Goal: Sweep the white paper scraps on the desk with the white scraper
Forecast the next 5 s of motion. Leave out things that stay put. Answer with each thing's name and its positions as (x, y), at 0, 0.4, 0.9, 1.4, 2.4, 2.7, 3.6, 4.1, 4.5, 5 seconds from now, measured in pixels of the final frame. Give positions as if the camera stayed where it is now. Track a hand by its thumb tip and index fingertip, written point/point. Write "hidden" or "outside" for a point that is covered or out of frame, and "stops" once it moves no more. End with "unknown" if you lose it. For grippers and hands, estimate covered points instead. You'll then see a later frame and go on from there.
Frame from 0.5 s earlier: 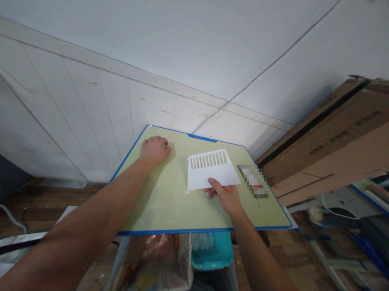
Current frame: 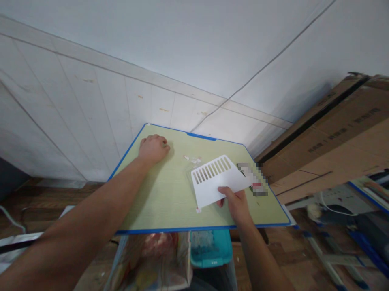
white slotted plastic scraper: (218, 180) (226, 185) (221, 195) (217, 195) (220, 188) (220, 190) (214, 189) (213, 190) (208, 195) (227, 183)
small square paper scrap: (198, 210) (199, 210) (188, 215) (185, 219) (203, 222) (205, 226) hidden hidden hidden hidden
right hand: (217, 187)/(220, 196) (223, 193)/(225, 206) (218, 204)/(214, 221) (214, 205)/(212, 221) (220, 195)/(224, 207) (223, 197)/(225, 207) (211, 198)/(210, 211) (208, 201)/(209, 216) (205, 204)/(205, 217) (221, 189)/(221, 197)

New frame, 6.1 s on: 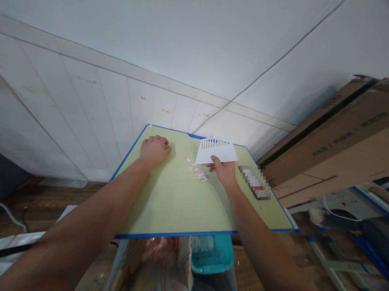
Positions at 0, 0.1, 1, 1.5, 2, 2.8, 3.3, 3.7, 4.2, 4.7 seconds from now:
white slotted plastic scraper: (216, 151) (215, 151) (209, 150) (207, 152) (204, 154) (203, 158) (203, 161) (205, 160) (199, 163) (208, 160)
thin white paper scrap: (188, 160) (188, 160) (188, 160) (184, 169) (182, 171) (180, 178) (180, 178) (180, 177) (176, 185) (182, 168)
right hand: (210, 155)/(212, 157) (209, 155)/(210, 158) (202, 156)/(204, 159) (202, 157)/(203, 162) (199, 161)/(201, 165) (197, 166)/(200, 169) (197, 170)/(200, 176) (199, 168)/(200, 173) (193, 172)/(197, 179) (199, 168)/(201, 171)

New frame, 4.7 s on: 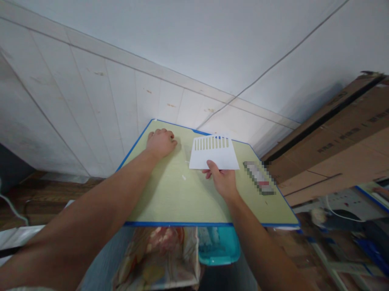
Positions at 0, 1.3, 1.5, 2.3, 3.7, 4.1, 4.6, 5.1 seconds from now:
white slotted plastic scraper: (213, 153) (224, 157) (232, 157) (212, 147) (218, 164) (222, 173) (214, 178) (209, 185)
left hand: (173, 141)/(173, 139) (173, 140)/(172, 137) (174, 139)/(173, 137) (177, 137)/(178, 134) (174, 136)/(173, 133) (173, 137)/(174, 133) (172, 142)/(172, 139) (173, 144)/(172, 141)
right hand: (205, 160)/(206, 164) (219, 163)/(218, 168) (224, 161)/(222, 167) (208, 156)/(209, 161) (213, 172)/(213, 182) (216, 184)/(214, 196) (211, 192)/(210, 201) (206, 199)/(207, 208)

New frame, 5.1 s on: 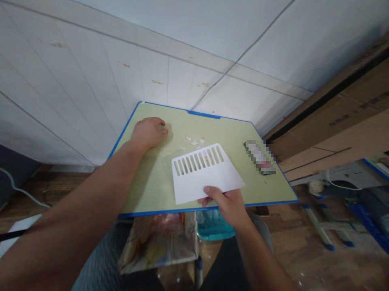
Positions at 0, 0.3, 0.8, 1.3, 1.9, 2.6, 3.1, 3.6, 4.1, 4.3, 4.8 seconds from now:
white slotted plastic scraper: (204, 173) (210, 172) (230, 143) (228, 148) (222, 159) (221, 168) (222, 174) (215, 181) (233, 147) (215, 135) (221, 130)
thin white paper scrap: hidden hidden hidden hidden (191, 177) (188, 191) (187, 196) hidden hidden hidden hidden
right hand: (201, 187)/(202, 195) (209, 182)/(211, 193) (220, 151)/(219, 159) (220, 158)/(219, 164) (216, 169)/(217, 181) (217, 179)/(216, 192) (216, 187)/(216, 205) (214, 190)/(214, 205) (229, 152)/(229, 155) (212, 143)/(212, 144) (214, 139)/(213, 141)

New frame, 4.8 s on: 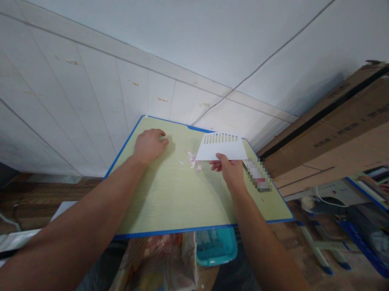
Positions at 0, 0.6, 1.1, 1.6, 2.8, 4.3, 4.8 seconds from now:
white slotted plastic scraper: (221, 147) (226, 161) (220, 168) (221, 178) (216, 190) (218, 149) (217, 148)
right hand: (214, 155)/(213, 157) (220, 169)/(217, 175) (216, 176)/(214, 186) (216, 187)/(215, 197) (212, 204)/(212, 216) (215, 154)/(215, 160) (214, 155)/(213, 161)

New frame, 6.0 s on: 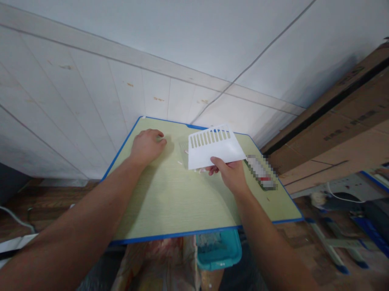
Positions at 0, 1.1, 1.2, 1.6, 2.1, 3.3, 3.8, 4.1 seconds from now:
white slotted plastic scraper: (214, 148) (218, 164) (217, 166) (216, 172) (212, 182) (222, 178) (213, 140) (200, 138)
left hand: (163, 139)/(163, 137) (149, 163)/(148, 152) (149, 163)/(148, 152) (151, 163)/(147, 152) (151, 163)/(148, 152) (150, 163)/(147, 152) (158, 136)/(155, 129) (162, 133)/(160, 129)
right hand: (209, 158)/(210, 163) (211, 175)/(212, 174) (212, 177)/(212, 175) (211, 185)/(212, 182) (211, 195)/(211, 192) (222, 191)/(220, 183) (211, 148)/(211, 147) (198, 149)/(200, 149)

